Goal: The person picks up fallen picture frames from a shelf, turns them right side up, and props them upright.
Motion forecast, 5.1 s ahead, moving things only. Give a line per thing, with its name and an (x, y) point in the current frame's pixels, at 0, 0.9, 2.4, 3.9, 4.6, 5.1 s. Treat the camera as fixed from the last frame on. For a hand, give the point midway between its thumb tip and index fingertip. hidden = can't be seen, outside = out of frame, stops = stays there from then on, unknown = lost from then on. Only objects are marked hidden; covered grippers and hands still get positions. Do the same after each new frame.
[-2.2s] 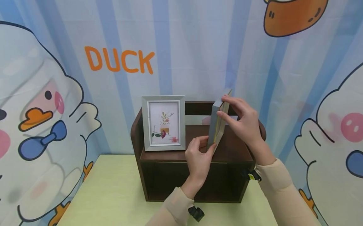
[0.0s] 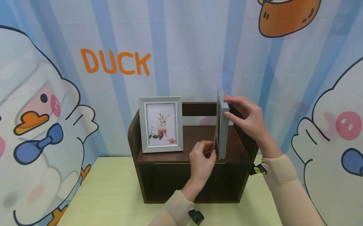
cream picture frame with green leaf print: (222, 125) (217, 126) (212, 125) (211, 124) (213, 124) (214, 124)
left hand: (212, 144) (197, 141) (195, 138) (206, 131) (199, 127) (196, 126)
right hand: (222, 108) (212, 109) (209, 104) (214, 113) (224, 116) (229, 121)

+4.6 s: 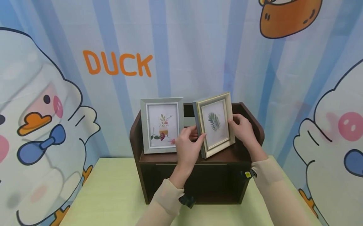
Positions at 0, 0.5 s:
right hand: (225, 116) (230, 122)

